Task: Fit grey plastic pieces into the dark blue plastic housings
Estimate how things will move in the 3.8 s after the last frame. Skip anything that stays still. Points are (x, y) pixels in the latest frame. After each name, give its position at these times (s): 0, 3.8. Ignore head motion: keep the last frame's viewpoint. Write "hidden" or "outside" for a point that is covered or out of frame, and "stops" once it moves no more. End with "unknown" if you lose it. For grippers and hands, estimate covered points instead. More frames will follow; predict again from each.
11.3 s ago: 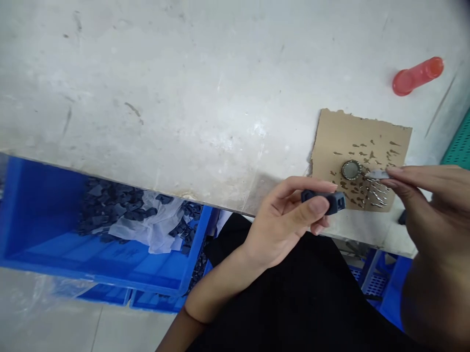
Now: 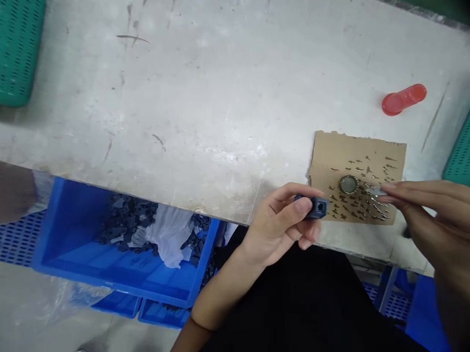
dark blue plastic housing: (312, 206) outside

